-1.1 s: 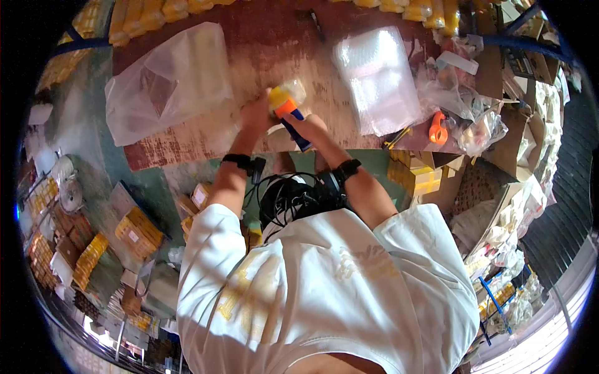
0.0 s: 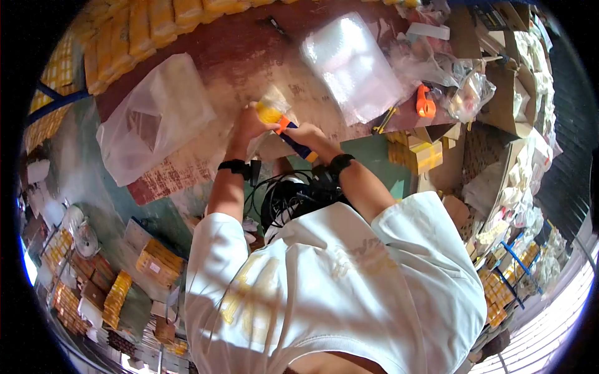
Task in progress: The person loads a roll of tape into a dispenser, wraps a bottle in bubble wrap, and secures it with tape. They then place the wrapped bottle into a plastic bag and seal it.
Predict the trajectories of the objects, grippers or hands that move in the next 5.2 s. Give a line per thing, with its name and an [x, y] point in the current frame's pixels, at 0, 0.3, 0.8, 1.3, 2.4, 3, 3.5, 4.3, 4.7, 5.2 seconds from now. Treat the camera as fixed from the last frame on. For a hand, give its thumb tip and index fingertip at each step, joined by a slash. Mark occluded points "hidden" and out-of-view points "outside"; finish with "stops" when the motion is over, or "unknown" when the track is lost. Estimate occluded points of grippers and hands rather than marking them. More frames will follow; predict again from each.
bubble-wrapped bottle with yellow tape: [271, 107] [280, 107] [278, 88] [274, 93] [268, 92] [268, 93] [266, 94] [262, 99] stops
orange and blue tape dispenser: [293, 137] [297, 138] [317, 120] [275, 126] [274, 128] [274, 130] stops
left hand: [276, 126]/[261, 107] [286, 122]/[269, 106] [281, 111]/[261, 98] [274, 137]/[274, 134] [273, 131]/[241, 119] [269, 133]/[243, 115] [270, 133]/[242, 116] [266, 137]/[235, 121] [261, 141]/[239, 118] [263, 140]/[240, 121]
right hand: [284, 131]/[296, 140] [289, 125]/[298, 133] [312, 121]/[314, 129] [265, 123]/[284, 131] [262, 128]/[287, 130] [263, 130]/[290, 132] [263, 132]/[291, 131] [265, 131]/[289, 135] stops

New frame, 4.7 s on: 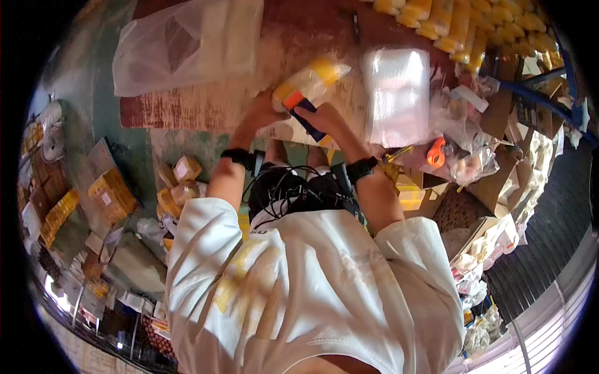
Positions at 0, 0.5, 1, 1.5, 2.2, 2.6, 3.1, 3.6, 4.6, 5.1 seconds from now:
bubble-wrapped bottle with yellow tape: [308, 83] [308, 80] [308, 79] [304, 76] [299, 92] [272, 103] [287, 98] [266, 98] [283, 114] [292, 110]
orange and blue tape dispenser: [306, 115] [304, 115] [304, 118] [313, 123] [326, 115] [344, 97] [353, 100] stops
left hand: [288, 118]/[277, 85] [288, 117]/[275, 88] [286, 113]/[274, 82] [289, 113]/[286, 93] [289, 96]/[295, 99] [259, 98]/[283, 94] [267, 96]/[285, 86] [270, 110]/[273, 96] [257, 112]/[250, 111] [277, 100]/[265, 104]
right hand: [297, 111]/[313, 125] [296, 112]/[315, 124] [293, 112]/[315, 123] [303, 119]/[322, 126] [319, 110]/[328, 121] [342, 106]/[349, 95] [300, 134]/[308, 109] [263, 128]/[269, 108] [301, 124]/[307, 115] [298, 98]/[303, 77]

